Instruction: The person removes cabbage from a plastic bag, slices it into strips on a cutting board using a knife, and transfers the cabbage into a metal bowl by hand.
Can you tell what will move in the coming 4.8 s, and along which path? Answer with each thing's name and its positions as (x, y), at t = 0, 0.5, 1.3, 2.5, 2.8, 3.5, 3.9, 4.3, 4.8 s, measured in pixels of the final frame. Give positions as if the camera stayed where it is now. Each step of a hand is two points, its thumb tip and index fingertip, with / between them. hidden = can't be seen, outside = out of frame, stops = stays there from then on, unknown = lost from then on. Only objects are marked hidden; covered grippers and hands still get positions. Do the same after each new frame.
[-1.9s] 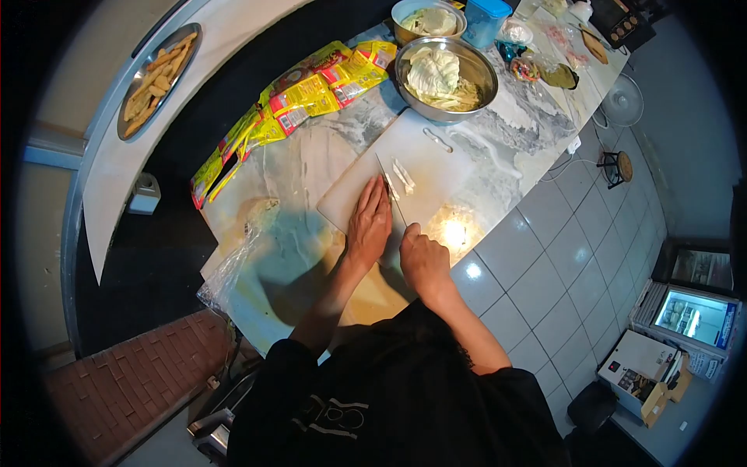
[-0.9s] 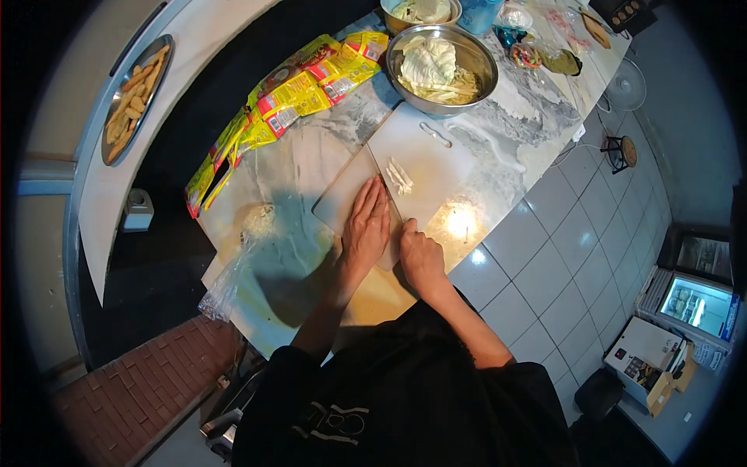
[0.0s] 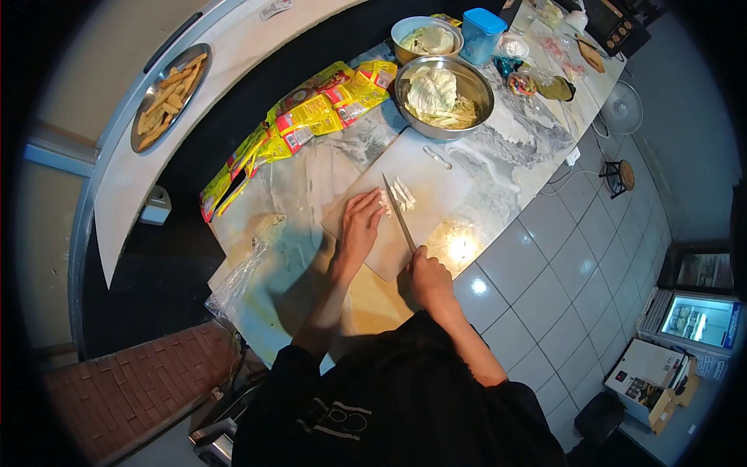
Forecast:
kitchen knife: (405, 229) (396, 226) (391, 228) (391, 218) (398, 218) (431, 214) (414, 227) (414, 233) (416, 225)
bunch of short cabbage strips: (402, 195) (402, 195) (402, 195) (402, 195) (402, 195) (396, 194) (390, 195) (389, 193) (387, 184)
left hand: (380, 210)/(380, 193) (379, 213)/(381, 195) (381, 216)/(385, 199) (382, 208)/(381, 194) (380, 206)/(379, 191) (395, 205)/(378, 187) (399, 197)/(383, 186) (395, 196)/(392, 192) (389, 181)/(392, 177)
right hand: (413, 265)/(423, 259) (403, 266)/(411, 257) (398, 263)/(402, 260) (405, 253)/(408, 251) (412, 253)/(418, 245) (439, 233)/(446, 241) (423, 245)/(428, 253) (420, 250)/(427, 259) (423, 246)/(426, 259)

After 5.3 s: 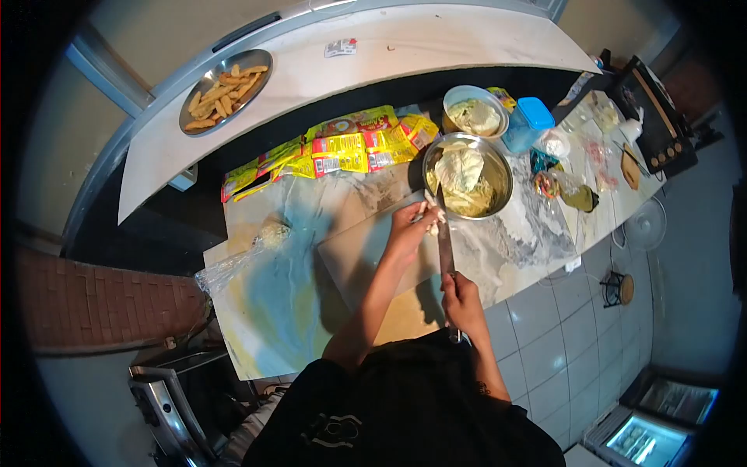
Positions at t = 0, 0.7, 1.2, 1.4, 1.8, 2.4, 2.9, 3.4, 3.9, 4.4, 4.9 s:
kitchen knife: (446, 255) (496, 215) (521, 207) (521, 207) (519, 209) (524, 211) (525, 210) (520, 215) (511, 221) stops
bunch of short cabbage strips: (431, 212) (459, 176) (463, 194) (464, 202) (464, 202) (464, 202) hidden hidden hidden hidden hidden
left hand: (436, 211)/(438, 207) (464, 182)/(460, 177) (461, 199)/(466, 188) (449, 199)/(453, 188) (448, 199)/(451, 189) (450, 200)/(453, 186) (480, 183)/(474, 146) (472, 161)/(462, 142) (466, 151)/(463, 142) (455, 139)/(454, 142) (467, 146)/(470, 144)
right hand: (446, 276)/(443, 291) (502, 235)/(503, 246) (524, 225)/(523, 237) (522, 225)/(523, 237) (521, 226)/(522, 238) (525, 227)/(526, 239) (527, 227)/(526, 239) (523, 236)/(525, 244) (515, 239)/(516, 246) (510, 241)/(510, 248) (509, 241)/(510, 249)

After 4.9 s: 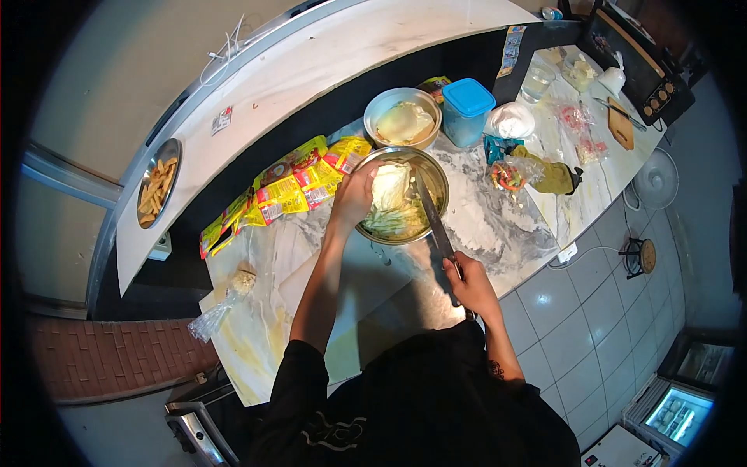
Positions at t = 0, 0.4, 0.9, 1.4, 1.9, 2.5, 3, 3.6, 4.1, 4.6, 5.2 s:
kitchen knife: (441, 238) (437, 239) (437, 242) (434, 244) (430, 243) (431, 245) (436, 233) (437, 225) (440, 225) (437, 226) (431, 225)
large cabbage leaf: (390, 186) (388, 186) (387, 182) (387, 183) (384, 179) (388, 171) (385, 185) (388, 184) (388, 179) (370, 174) (337, 174)
left hand: (375, 169)/(382, 162) (369, 182)/(387, 166) (381, 185)/(381, 162) (375, 181)/(377, 161) (368, 177)/(373, 158) (378, 175)/(363, 149) (367, 181)/(363, 166) (374, 182)/(366, 171) (379, 188)/(368, 174) (375, 182)/(360, 157) (322, 184)/(340, 179)
right hand: (446, 262)/(452, 269) (442, 263)/(448, 273) (441, 263)/(446, 277) (440, 267)/(446, 279) (439, 270)/(445, 275) (443, 271)/(449, 276) (448, 261)/(445, 247) (456, 259)/(449, 230) (458, 259)/(452, 231) (455, 257)/(447, 231) (448, 257)/(440, 233)

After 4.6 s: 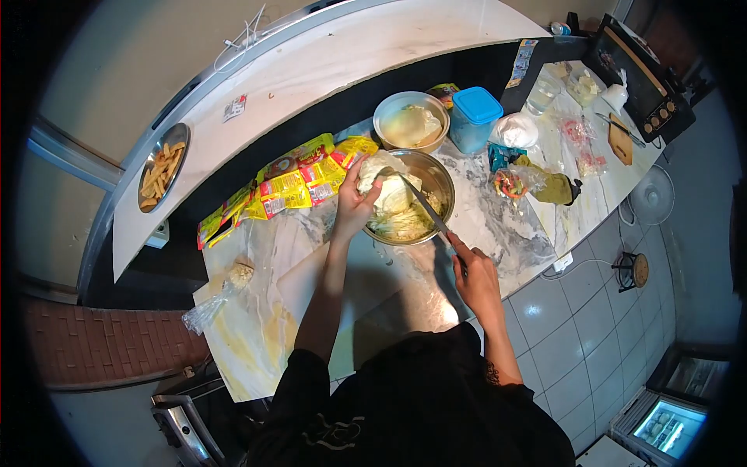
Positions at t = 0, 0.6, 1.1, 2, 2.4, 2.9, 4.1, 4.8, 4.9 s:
kitchen knife: (442, 228) (437, 226) (403, 269) (380, 291) (350, 317) (339, 312) (324, 304) stops
large cabbage leaf: (379, 173) (348, 170) (299, 277) (317, 297) (314, 299) (319, 295) stops
left hand: (384, 181)/(371, 155) (332, 180)/(349, 176) (294, 280)/(292, 266) (324, 299)/(315, 283) (318, 296)/(309, 281) (322, 294)/(315, 263) stops
right hand: (459, 259)/(452, 233) (452, 258)/(446, 234) (419, 289)/(413, 272) (393, 311)/(387, 293) (361, 339)/(358, 322) (348, 339)/(344, 312) (339, 343)/(328, 306) (333, 339)/(327, 301) (336, 344)/(330, 307)

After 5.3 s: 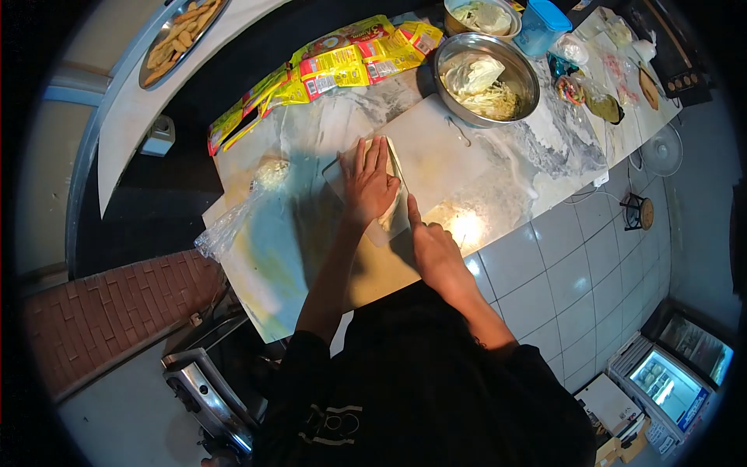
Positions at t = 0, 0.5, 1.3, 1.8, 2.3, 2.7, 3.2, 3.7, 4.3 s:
right hand: (427, 242)/(419, 196) (428, 253)/(421, 203) (430, 254)/(423, 205) (431, 257)/(422, 206) (426, 259)/(420, 207) (420, 250)/(420, 207) (420, 240)/(424, 197) (418, 245)/(414, 193) (416, 235)/(412, 188)

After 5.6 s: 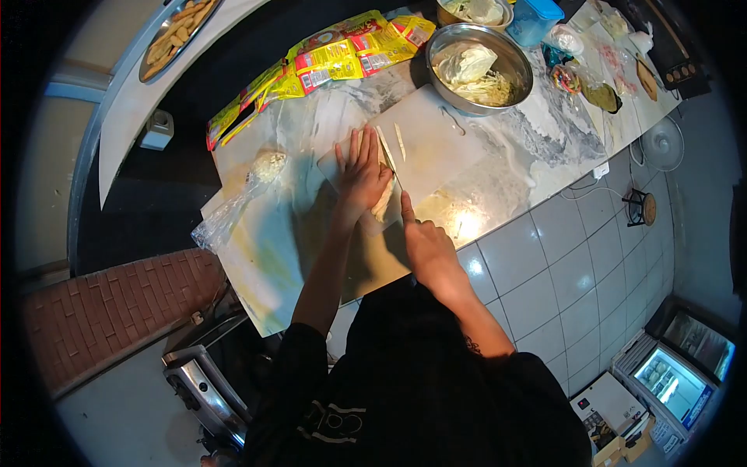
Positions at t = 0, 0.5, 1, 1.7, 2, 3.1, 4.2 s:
kitchen knife: (402, 190) (404, 195) (403, 197) (407, 203) (404, 195) (415, 178) (390, 172)
right hand: (419, 244)/(415, 195) (423, 251)/(415, 199) (421, 257)/(415, 203) (422, 263)/(416, 208) (422, 254)/(413, 200) (419, 220)/(424, 180) (415, 222)/(398, 172)

